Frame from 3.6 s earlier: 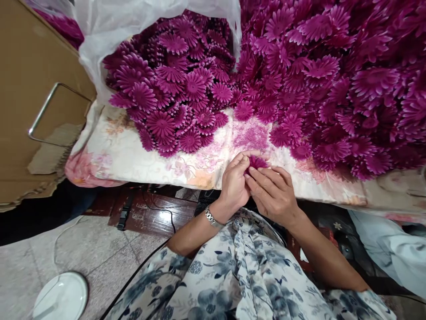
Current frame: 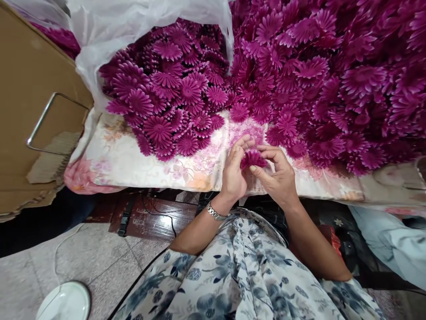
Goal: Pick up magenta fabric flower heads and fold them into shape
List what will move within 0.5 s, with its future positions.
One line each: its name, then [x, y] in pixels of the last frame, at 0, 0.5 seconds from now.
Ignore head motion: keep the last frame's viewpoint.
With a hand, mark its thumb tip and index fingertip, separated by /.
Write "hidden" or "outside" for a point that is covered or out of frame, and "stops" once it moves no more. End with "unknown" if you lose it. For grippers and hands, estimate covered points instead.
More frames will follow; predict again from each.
left hand: [242, 146]/[251, 140] [262, 167]/[251, 162]
right hand: [252, 166]/[258, 159] [262, 166]/[261, 160]

